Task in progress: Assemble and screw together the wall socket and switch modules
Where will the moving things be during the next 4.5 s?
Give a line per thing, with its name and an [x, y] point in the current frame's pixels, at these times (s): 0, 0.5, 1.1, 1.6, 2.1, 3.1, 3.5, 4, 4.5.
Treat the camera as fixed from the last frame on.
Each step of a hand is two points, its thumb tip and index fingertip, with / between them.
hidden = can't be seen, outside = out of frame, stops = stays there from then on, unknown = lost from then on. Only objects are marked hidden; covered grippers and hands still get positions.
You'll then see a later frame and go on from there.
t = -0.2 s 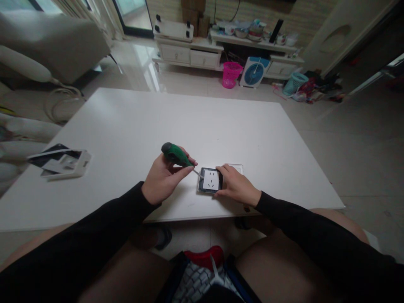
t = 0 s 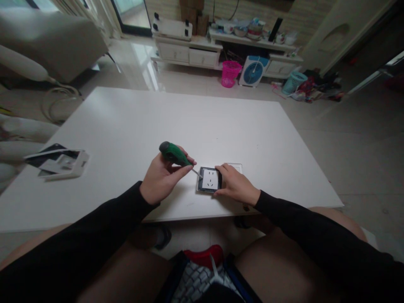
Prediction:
green-handled screwdriver: [179, 157] [182, 159] [185, 163] [188, 165] [190, 167] [191, 159] [199, 157] stops
left hand: [195, 166]/[186, 157] [197, 169]/[189, 160] [199, 173]/[193, 163] [200, 175]/[195, 165] [200, 176]/[198, 165] [199, 170]/[199, 150] [207, 169]/[204, 150] [201, 165]/[204, 159] [203, 166]/[203, 163]

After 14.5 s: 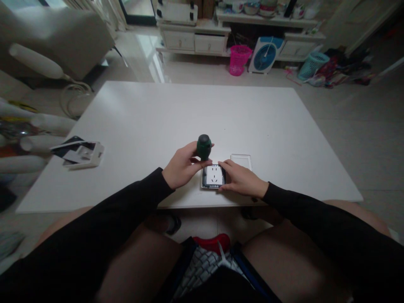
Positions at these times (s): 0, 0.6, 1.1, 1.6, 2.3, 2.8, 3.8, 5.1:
green-handled screwdriver: [204, 150] [204, 149] [204, 155] [205, 153] [205, 150] [211, 156] [212, 158] [208, 154]
left hand: [212, 163]/[214, 147] [208, 161]/[212, 151] [213, 165]/[212, 156] [215, 165]/[208, 155] [210, 162]/[210, 153] [212, 167]/[213, 159] [217, 170]/[210, 166] [207, 164]/[213, 158]

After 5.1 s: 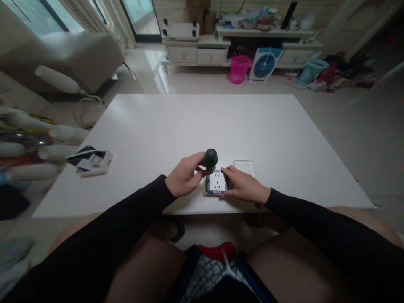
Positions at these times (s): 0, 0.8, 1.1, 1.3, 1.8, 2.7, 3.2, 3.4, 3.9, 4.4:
green-handled screwdriver: [210, 162] [206, 153] [195, 147] [192, 157] [190, 163] stops
white socket cover frame: [244, 169] [244, 169] [244, 169] [244, 169] [244, 169] [240, 169] [230, 171] [225, 170] [222, 175] [221, 194]
left hand: [210, 171]/[215, 164] [208, 165]/[209, 154] [197, 154]/[195, 144] [191, 161]/[191, 159] [189, 166]/[190, 157] [190, 169]/[189, 160] [221, 175]/[219, 169] [216, 169]/[214, 166] [225, 189]/[218, 180] [223, 196]/[222, 170]
right hand: [222, 197]/[218, 172] [221, 197]/[218, 172] [222, 196]/[217, 170] [222, 195]/[214, 172] [227, 179]/[230, 183] [243, 178]/[235, 161] [234, 193]/[238, 152] [229, 196]/[234, 152] [224, 191]/[220, 158] [225, 201]/[209, 181]

